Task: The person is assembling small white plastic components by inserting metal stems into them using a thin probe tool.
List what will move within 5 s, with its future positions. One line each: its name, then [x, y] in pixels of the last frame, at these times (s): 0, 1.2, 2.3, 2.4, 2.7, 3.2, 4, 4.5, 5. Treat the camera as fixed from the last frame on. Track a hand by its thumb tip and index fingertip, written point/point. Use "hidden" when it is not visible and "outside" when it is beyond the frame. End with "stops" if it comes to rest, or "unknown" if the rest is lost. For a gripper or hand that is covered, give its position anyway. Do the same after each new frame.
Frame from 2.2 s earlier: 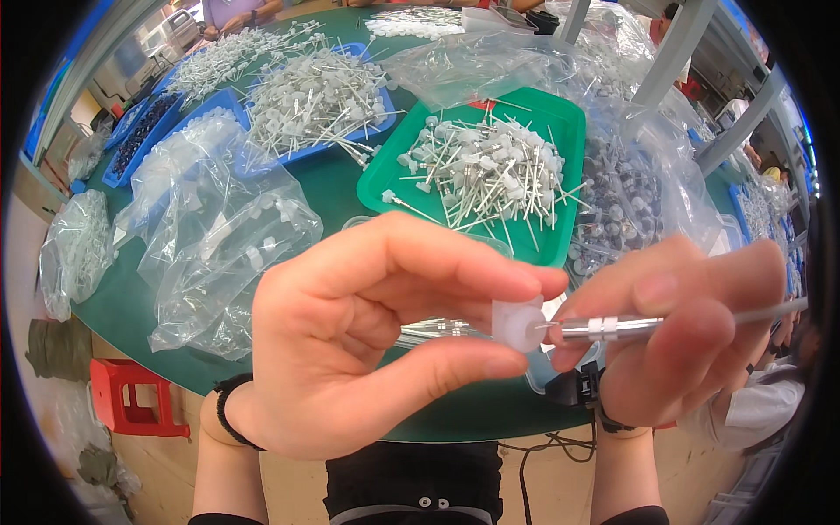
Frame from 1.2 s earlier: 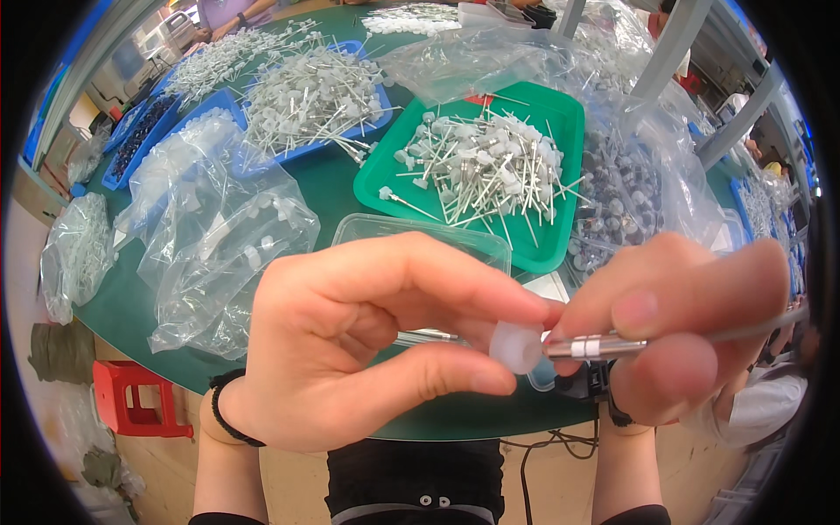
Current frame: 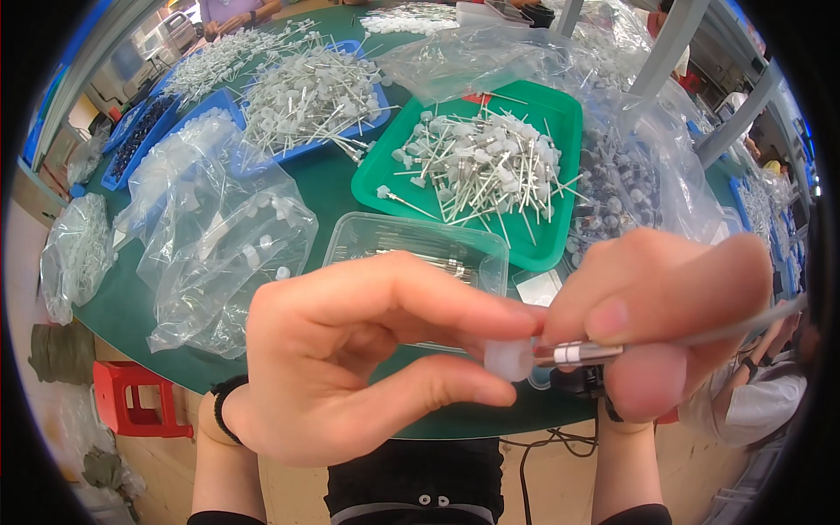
white plastic cap: [508, 358] [454, 308] hidden hidden hidden hidden hidden hidden hidden
metal stem with white rod: [630, 346] [536, 297] hidden hidden hidden hidden hidden hidden hidden
white plastic cap: hidden hidden hidden hidden hidden [308, 218] [475, 210] [462, 256] [474, 267]
metal stem with white rod: hidden hidden hidden hidden hidden hidden [659, 136] [602, 214] [613, 250]
left hand: [510, 390]/[491, 326] [433, 325]/[443, 249] [275, 264]/[273, 256] [271, 258]/[268, 248] [275, 220]/[267, 208] [304, 218]/[301, 207] [455, 270]/[438, 217] [450, 298]/[458, 224] [459, 316]/[451, 201]
right hand: [636, 450]/[627, 310] [537, 397]/[560, 279] [484, 161]/[495, 118] [483, 171]/[494, 124] [445, 260]/[442, 246] [437, 292]/[423, 288] [666, 136]/[607, 102] [607, 211]/[581, 188] [589, 271]/[612, 219]

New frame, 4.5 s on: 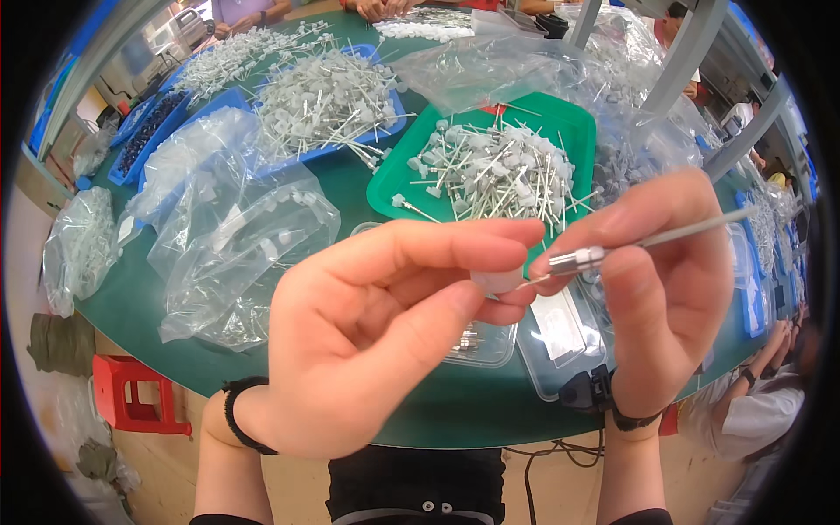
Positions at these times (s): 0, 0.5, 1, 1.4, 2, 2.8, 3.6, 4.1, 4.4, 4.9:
white plastic cap: [497, 278] [509, 289] [516, 301] [521, 312] [520, 328] [525, 337] [521, 339] [529, 338] [496, 341] [484, 322]
metal stem with white rod: [637, 245] [648, 283] [647, 303] [651, 309] [647, 327] [650, 337] [632, 332] [637, 340] [598, 331] [572, 311]
left hand: [483, 319]/[495, 246] [490, 335]/[490, 223] [480, 332]/[503, 245] [491, 338]/[505, 245] [502, 352]/[511, 248] [523, 368]/[506, 244] [514, 364]/[517, 279] [515, 372]/[506, 273] [484, 364]/[500, 287] [475, 337]/[491, 274]
right hand: [645, 247]/[615, 217] [631, 305]/[645, 250] [605, 301]/[646, 267] [607, 291]/[649, 275] [596, 319]/[646, 296] [588, 350]/[651, 298] [548, 349]/[622, 307] [558, 392]/[632, 308] [555, 387]/[622, 293] [518, 359]/[585, 290]

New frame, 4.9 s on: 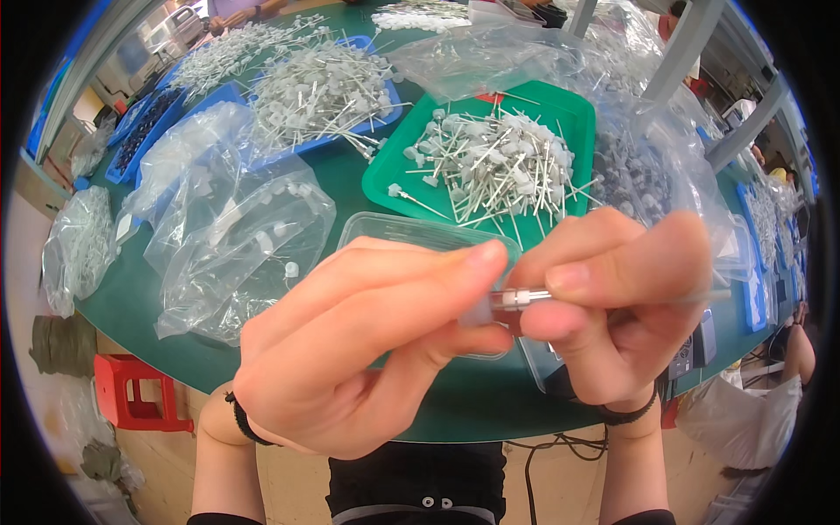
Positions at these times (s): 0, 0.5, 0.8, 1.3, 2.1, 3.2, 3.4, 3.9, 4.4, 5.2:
white plastic cap: [478, 310] [506, 315] [458, 215] hidden hidden hidden hidden hidden hidden hidden
metal stem with white rod: [571, 297] [602, 260] [534, 187] hidden hidden hidden hidden hidden hidden hidden
white plastic cap: hidden hidden hidden hidden [450, 243] [496, 283] [492, 295] [491, 292] [500, 293] [498, 297]
metal stem with white rod: hidden hidden hidden hidden hidden [660, 252] [614, 234] [653, 254] [625, 280] [620, 277]
left hand: [469, 326]/[484, 258] [458, 314]/[490, 264] [352, 233]/[376, 219] [264, 236]/[260, 227] [429, 255]/[455, 214] [472, 308]/[502, 246] [485, 329]/[507, 257] [473, 319]/[482, 262] [474, 321]/[481, 262] [486, 336]/[482, 264]
right hand: [514, 349]/[584, 275] [612, 273]/[591, 234] [519, 177]/[517, 179] [472, 233]/[471, 199] [442, 285]/[436, 279] [714, 168]/[649, 203] [701, 163]/[634, 183] [626, 280]/[624, 236] [556, 313]/[593, 273] [569, 300]/[591, 261]

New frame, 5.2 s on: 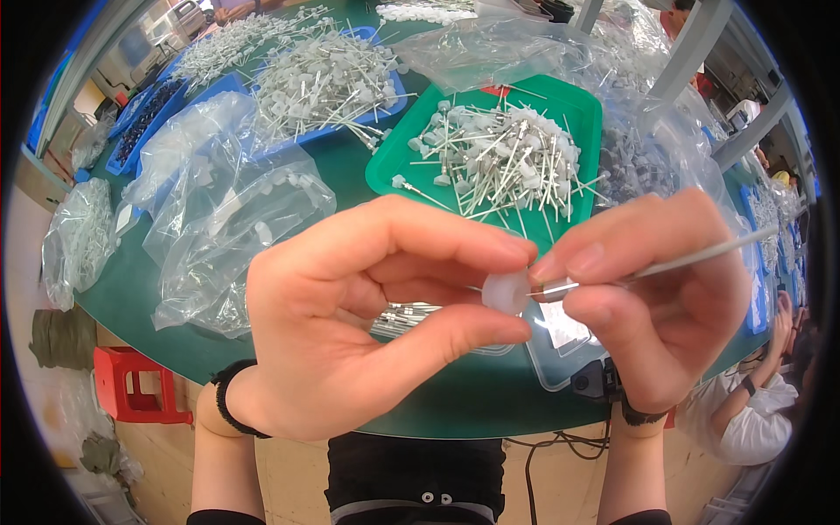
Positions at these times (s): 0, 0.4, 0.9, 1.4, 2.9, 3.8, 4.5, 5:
white plastic cap: [505, 293] [502, 296] [506, 299] [502, 297] [501, 307] [495, 328] [507, 355] [498, 326]
metal stem with white rod: [633, 274] [628, 281] [639, 285] [630, 284] [636, 305] [620, 324] [602, 345] [582, 320]
left hand: [492, 332]/[489, 258] [490, 334]/[487, 260] [491, 335]/[488, 260] [492, 341]/[483, 270] [484, 330]/[484, 278] [494, 348]/[482, 305] [487, 378]/[482, 331] [459, 328]/[482, 316]
right hand: [580, 297]/[603, 257] [575, 299]/[606, 264] [574, 294]/[607, 265] [562, 332]/[608, 274] [550, 340]/[590, 296] [525, 358]/[554, 310] [550, 377]/[606, 340] [516, 348]/[568, 307]

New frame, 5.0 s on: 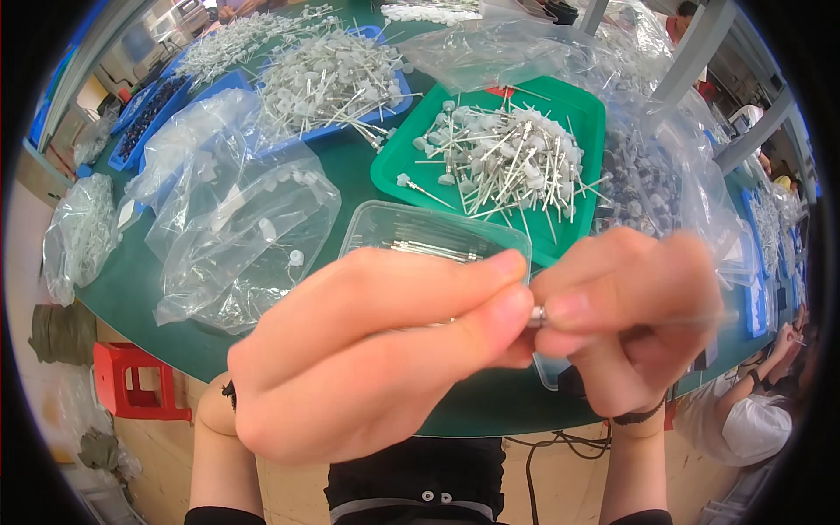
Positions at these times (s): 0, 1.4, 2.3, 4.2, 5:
white plastic cap: hidden hidden hidden [499, 221] [509, 279]
metal stem with white rod: hidden hidden hidden [649, 139] [667, 264]
clear plastic tub of stems: [436, 272] [332, 273] [451, 327] stops
left hand: [475, 324]/[501, 312] [276, 221]/[262, 204] [264, 238]/[261, 206] [500, 263]/[488, 182] [519, 369]/[480, 225]
right hand: [532, 345]/[584, 304] [537, 188]/[531, 141] [452, 185]/[453, 137] [668, 128]/[582, 99] [608, 298]/[635, 244]

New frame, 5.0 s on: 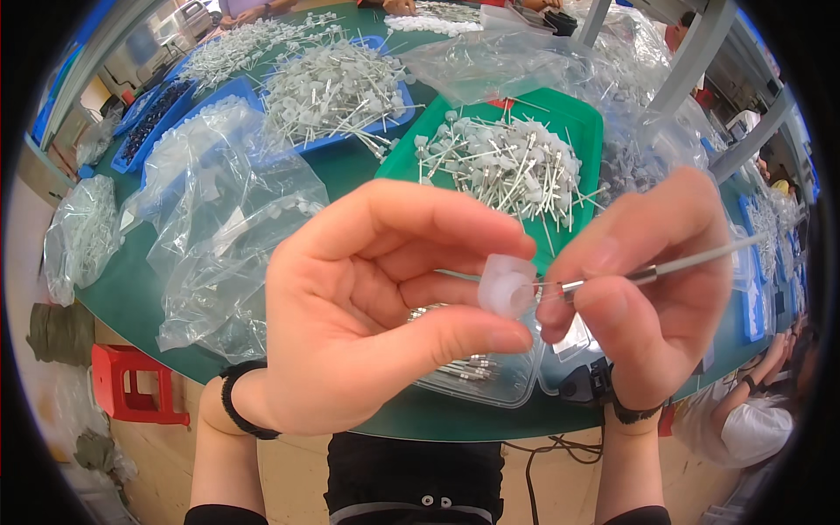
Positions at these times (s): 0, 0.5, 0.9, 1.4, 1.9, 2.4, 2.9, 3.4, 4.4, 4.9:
white plastic cap: [507, 286] [508, 275] [508, 281] [510, 289] [508, 303] [512, 321] [515, 334] [517, 345] [503, 353] [511, 338]
metal stem with white rod: [650, 272] [641, 278] [636, 282] [633, 293] [623, 295] [633, 327] [629, 311] [635, 337] [599, 344] [595, 286]
left hand: [517, 369]/[481, 238] [510, 356]/[490, 238] [514, 354]/[494, 244] [510, 345]/[498, 252] [513, 352]/[495, 272] [518, 362]/[493, 282] [531, 360]/[492, 297] [530, 385]/[498, 323] [489, 367]/[489, 336] [492, 399]/[503, 312]
right hand: [595, 302]/[621, 254] [587, 270]/[618, 253] [579, 272]/[612, 255] [545, 306]/[589, 281] [532, 327]/[589, 291] [522, 364]/[581, 307] [530, 367]/[603, 292] [522, 389]/[606, 326] [546, 398]/[600, 329] [614, 315]/[602, 253]

